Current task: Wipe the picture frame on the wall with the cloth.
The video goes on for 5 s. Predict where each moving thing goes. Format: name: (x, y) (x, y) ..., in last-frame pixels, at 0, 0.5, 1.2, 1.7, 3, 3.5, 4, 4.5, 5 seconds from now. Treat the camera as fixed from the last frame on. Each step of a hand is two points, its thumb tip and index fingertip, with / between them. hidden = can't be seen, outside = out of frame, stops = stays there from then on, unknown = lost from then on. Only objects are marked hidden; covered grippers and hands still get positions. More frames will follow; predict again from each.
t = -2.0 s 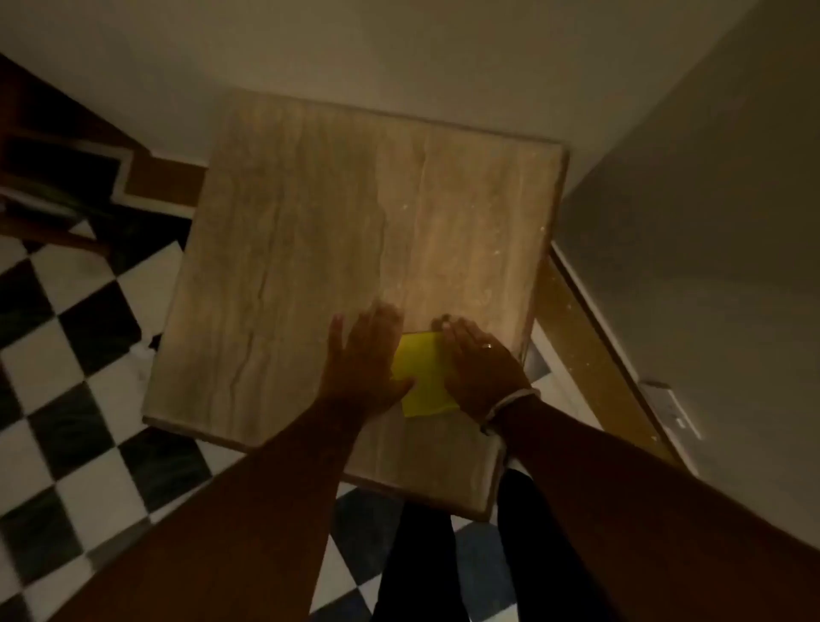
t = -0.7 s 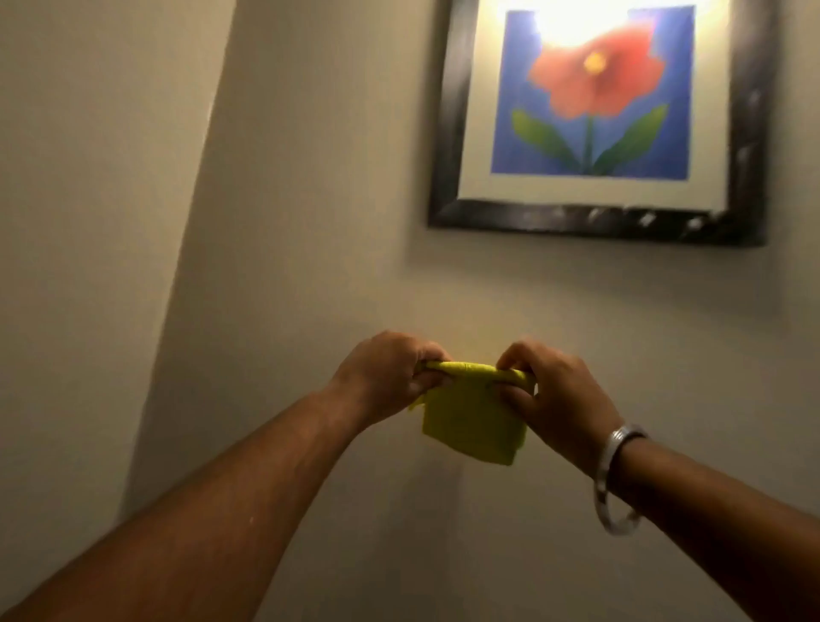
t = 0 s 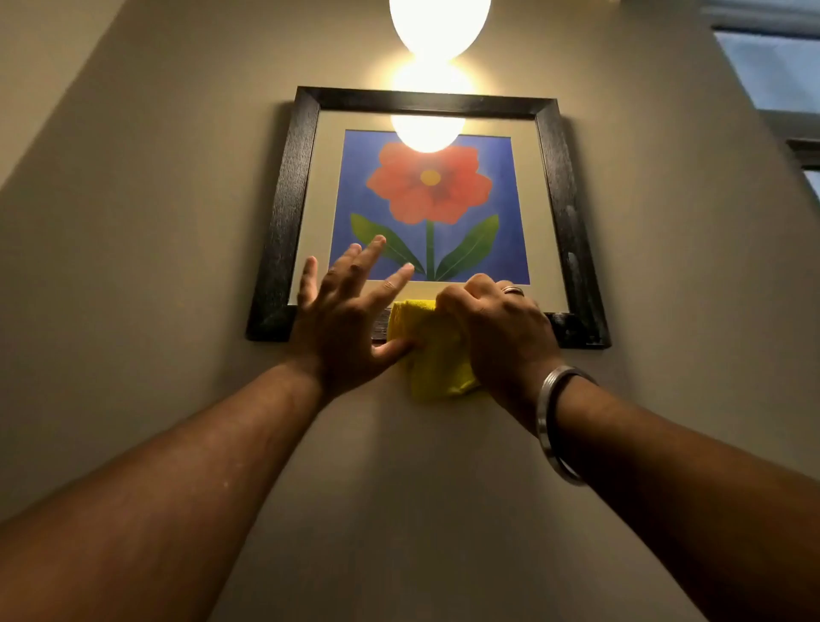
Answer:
yellow cloth: (438, 348) (492, 324) (587, 328) (523, 328) (556, 335) (555, 286) (533, 201) (552, 232) (547, 320)
left hand: (419, 339)/(408, 272) (400, 352)/(372, 260) (400, 349)/(374, 265) (400, 354)/(373, 266) (400, 360)/(385, 272) stops
right hand: (458, 318)/(449, 302) (502, 352)/(512, 297) (596, 342)/(614, 299) (524, 352)/(530, 297) (568, 352)/(548, 298) (581, 297)/(554, 260) (549, 196)/(544, 179) (562, 216)/(554, 190) (554, 318)/(559, 270)

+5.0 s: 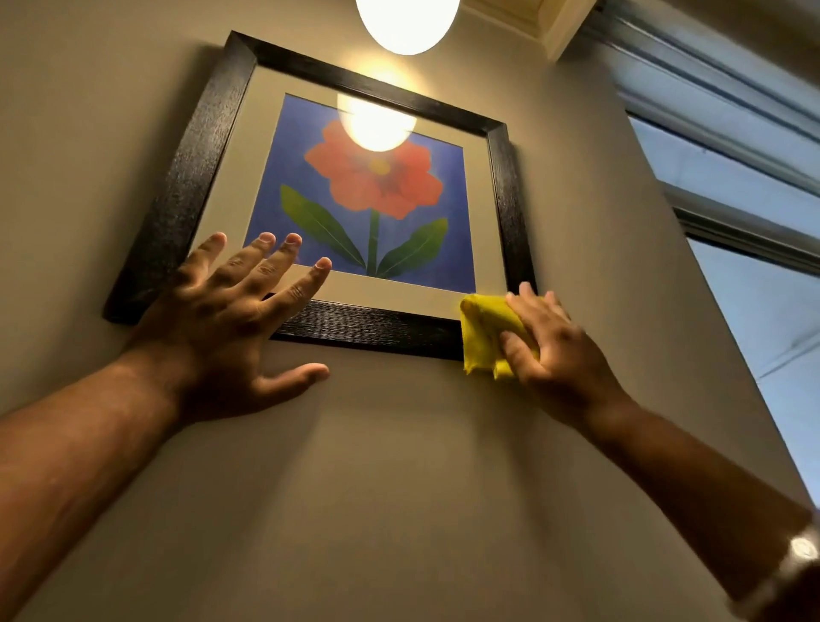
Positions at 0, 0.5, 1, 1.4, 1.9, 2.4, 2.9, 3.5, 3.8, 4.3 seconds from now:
yellow cloth: (491, 335) (493, 282) (448, 343) (391, 335) (367, 332) (305, 334) (300, 369) (262, 339) (319, 334) (425, 337)
left hand: (326, 366)/(323, 259) (326, 365)/(318, 256) (325, 371)/(298, 239) (329, 380)/(304, 244) (227, 316)/(218, 224) (198, 303)/(217, 224) stops
right hand: (501, 333)/(507, 284) (500, 294)/(517, 254) (465, 357)/(480, 298) (392, 356)/(397, 284) (349, 345)/(361, 277) (319, 331)/(302, 277) (318, 362)/(282, 306) (297, 337)/(268, 283) (332, 335)/(332, 274) (404, 342)/(408, 277)

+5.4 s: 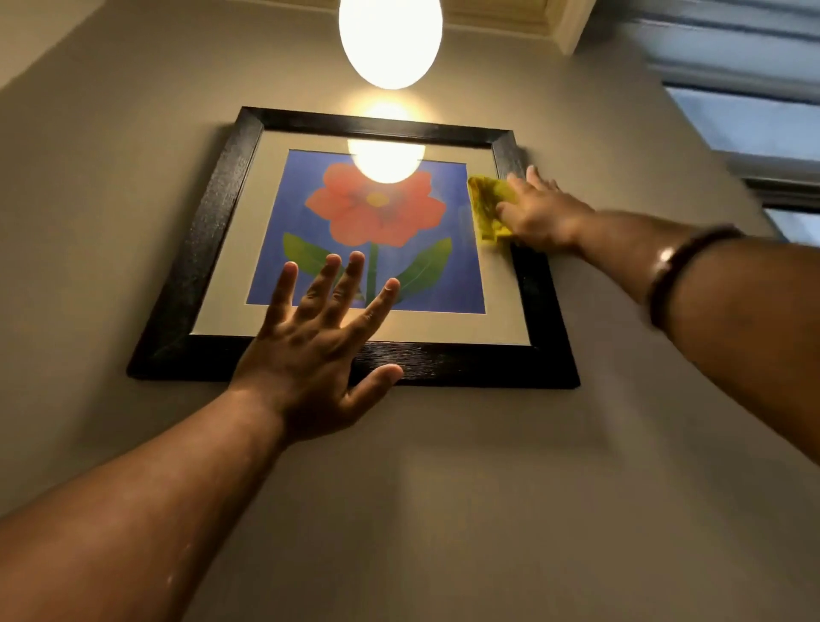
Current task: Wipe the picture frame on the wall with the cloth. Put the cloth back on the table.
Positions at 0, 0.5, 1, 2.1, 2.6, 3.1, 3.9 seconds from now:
yellow cloth: (493, 209) (514, 363) (507, 305) (483, 196) (522, 385) (548, 433) hidden
left hand: (396, 363)/(389, 278) (400, 363)/(389, 278) (399, 363)/(380, 276) (394, 364)/(386, 281) (395, 365)/(386, 282) (542, 381)/(485, 305) unknown
right hand: (499, 204)/(514, 174) (518, 327)/(509, 273) (519, 295)/(522, 249) (491, 197)/(503, 170) (544, 375)/(531, 320) (556, 411)/(550, 380) unknown

